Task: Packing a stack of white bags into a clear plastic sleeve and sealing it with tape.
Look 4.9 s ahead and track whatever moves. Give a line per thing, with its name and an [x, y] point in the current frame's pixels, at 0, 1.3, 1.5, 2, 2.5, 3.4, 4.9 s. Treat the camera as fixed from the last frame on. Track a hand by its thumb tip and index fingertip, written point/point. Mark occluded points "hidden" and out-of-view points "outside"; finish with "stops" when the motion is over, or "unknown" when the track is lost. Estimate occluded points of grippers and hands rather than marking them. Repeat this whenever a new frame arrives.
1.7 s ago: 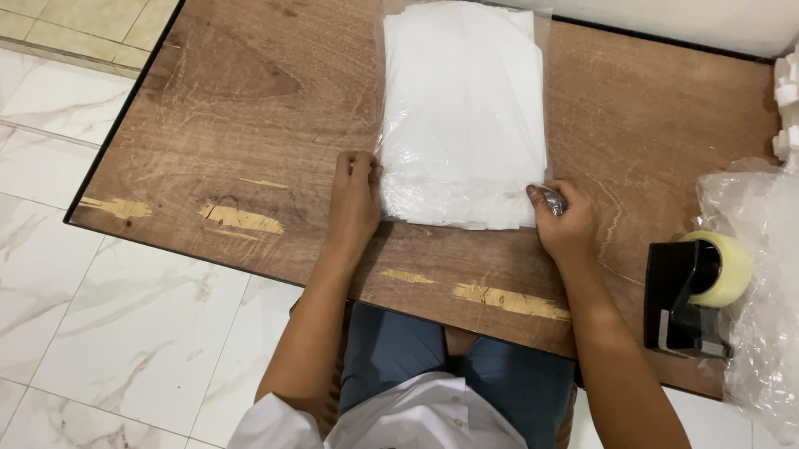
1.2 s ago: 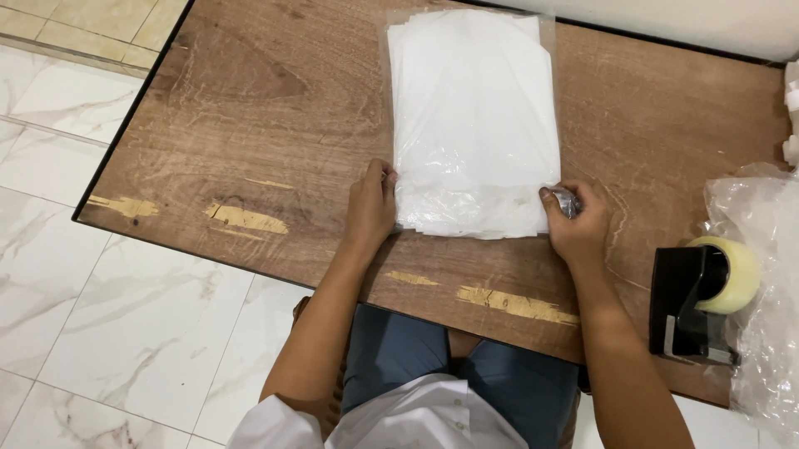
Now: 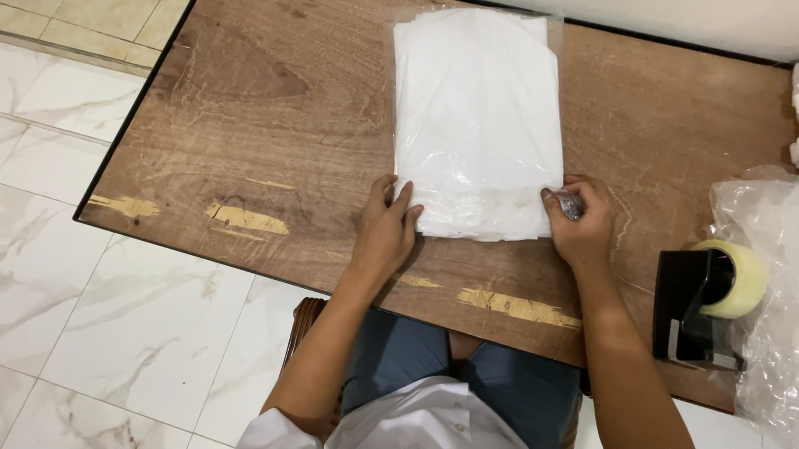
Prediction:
left hand: [421, 207]/[411, 186] [464, 206]/[443, 185] [486, 227]/[472, 200] [493, 237]/[482, 197] [485, 227]/[480, 187] stops
right hand: [544, 194]/[561, 196] [548, 196]/[563, 202] [548, 196]/[563, 199] [551, 200]/[564, 193] [640, 274]/[639, 262] [738, 344]/[726, 342] [722, 380]/[719, 399]

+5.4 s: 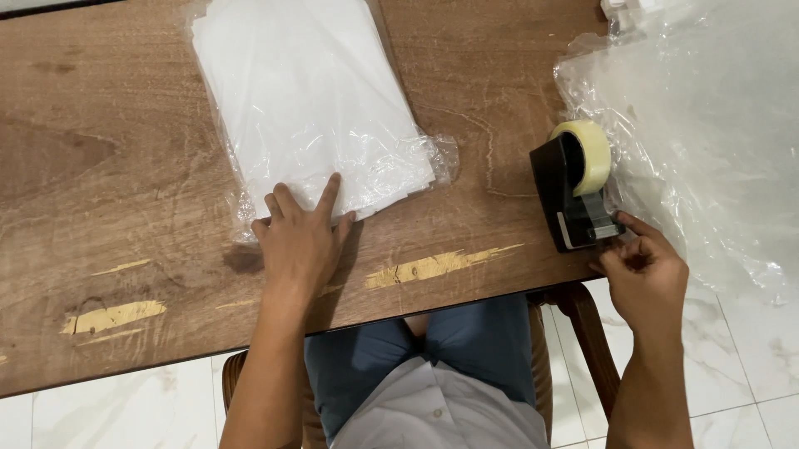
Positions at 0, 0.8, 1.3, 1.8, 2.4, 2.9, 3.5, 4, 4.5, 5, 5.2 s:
piece of clear tape: [608, 253] [488, 260] [367, 187] [335, 172] [337, 165] [337, 164] [332, 159] [329, 159] stops
left hand: [349, 211]/[332, 173] [348, 214]/[328, 175] [343, 215]/[328, 179] [345, 216]/[326, 179] [345, 215]/[325, 176] [344, 215]/[325, 174] [344, 213]/[328, 178] [344, 218]/[317, 177] stops
right hand: [614, 258]/[626, 277] [494, 270]/[490, 261] [379, 196]/[380, 188] [338, 177]/[336, 166] [346, 170]/[340, 157] [343, 170]/[342, 156] [340, 156]/[336, 147] [336, 153]/[332, 146] [337, 149]/[332, 144] [329, 145]/[325, 139] [329, 141]/[327, 135]

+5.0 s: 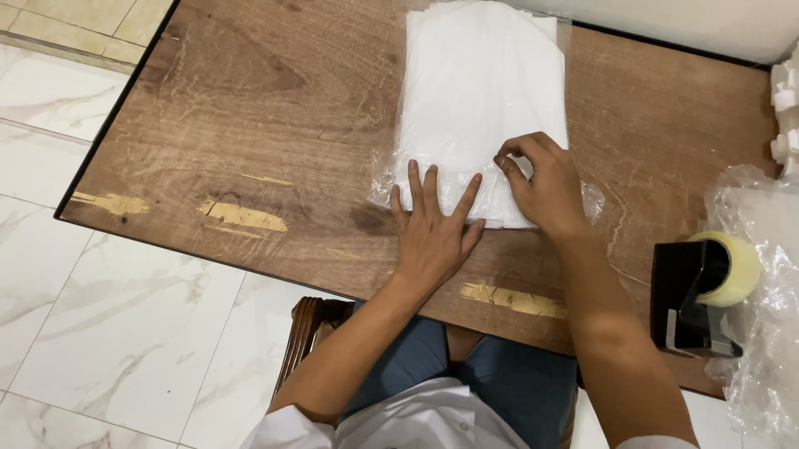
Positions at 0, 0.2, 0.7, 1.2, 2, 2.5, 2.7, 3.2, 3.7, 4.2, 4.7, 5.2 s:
piece of clear tape: hidden hidden hidden hidden hidden hidden hidden hidden hidden [731, 349] [720, 355] [717, 362]
left hand: [484, 221]/[480, 176] [482, 219]/[482, 177] [488, 220]/[485, 182] [487, 221]/[483, 184] [488, 222]/[484, 185] [522, 229]/[516, 197] [634, 302]/[634, 282] [693, 354]/[696, 322] [693, 349]/[693, 325] stops
right hand: [503, 159]/[502, 154] [502, 156]/[502, 151] [491, 162]/[498, 151] [480, 168]/[505, 138] [504, 134]/[508, 129] [741, 290]/[729, 289] [773, 335]/[753, 326] [739, 332]/[723, 329] [734, 328]/[718, 329] [747, 339]/[738, 357] [724, 356]/[719, 373] [724, 373]/[719, 364]

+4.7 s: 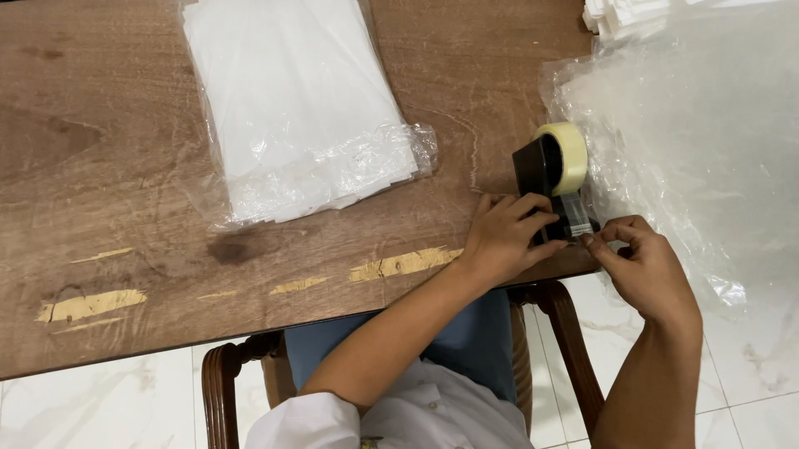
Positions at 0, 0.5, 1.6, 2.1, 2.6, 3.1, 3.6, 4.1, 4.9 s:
piece of clear tape: [586, 237] [593, 241] [533, 217] [498, 215] [445, 149] [395, 120] [381, 126] [378, 126] [394, 124]
left hand: [565, 242]/[555, 218] [562, 240]/[554, 216] [512, 227]/[515, 218] [494, 227]/[483, 210] [384, 168]/[378, 152] [372, 145]/[369, 133] [372, 142]/[371, 132] [372, 133]/[372, 129] [370, 132]/[357, 110]
right hand: [586, 237]/[591, 253] [599, 249]/[597, 241] [535, 226]/[535, 207] [505, 218]/[502, 207] [448, 151]/[450, 146] [396, 132]/[395, 112] [383, 137]/[387, 120] [381, 131]/[390, 79] [386, 129]/[402, 81]

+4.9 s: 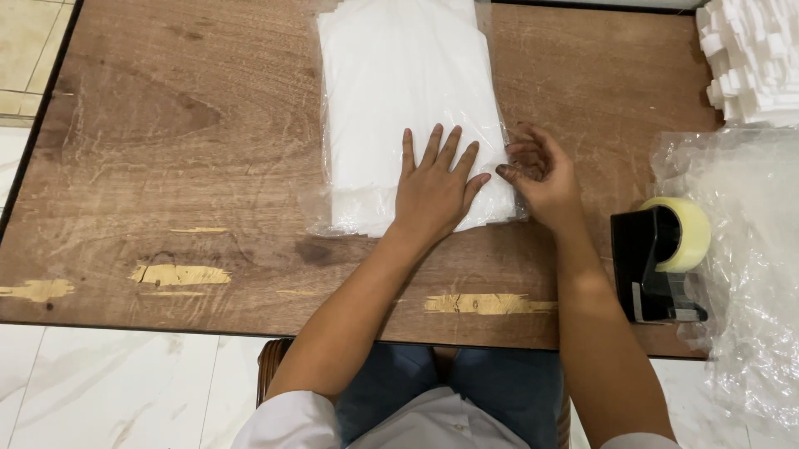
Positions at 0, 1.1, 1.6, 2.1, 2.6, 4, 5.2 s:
left hand: [490, 173]/[474, 147] [486, 172]/[469, 149] [486, 172]/[470, 150] [483, 172]/[466, 149] [495, 180]/[485, 158] [656, 325]/[657, 289] [656, 323]/[654, 291]
right hand: [495, 169]/[521, 127] [521, 150]/[505, 146] [492, 160]/[505, 145] [486, 152]/[499, 144] [498, 148]/[499, 142] [687, 290]/[680, 303] [684, 331]/[681, 336]

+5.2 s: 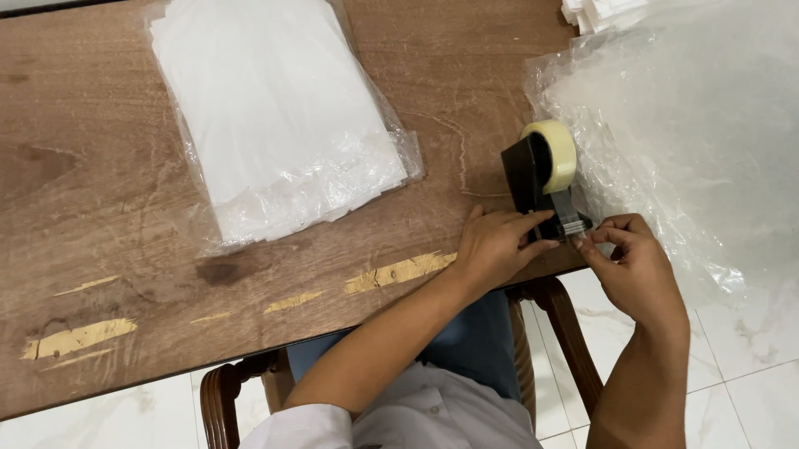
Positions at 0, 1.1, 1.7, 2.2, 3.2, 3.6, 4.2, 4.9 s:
piece of clear tape: [579, 237] [380, 242] [298, 241] [194, 214] [190, 205] [198, 203] [202, 202] [209, 199]
left hand: [555, 243]/[550, 213] [377, 246]/[374, 239] [300, 252]/[300, 240] [203, 220]/[189, 209] [200, 206]/[172, 206] [206, 202]/[184, 205] [210, 203]/[192, 207] [214, 204]/[196, 208]
right hand: [580, 243]/[581, 248] [385, 245]/[383, 225] [302, 239]/[294, 234] [231, 222]/[226, 204] [205, 206]/[191, 181] [200, 205]/[168, 153] [210, 207]/[193, 131] [213, 172]/[214, 118]

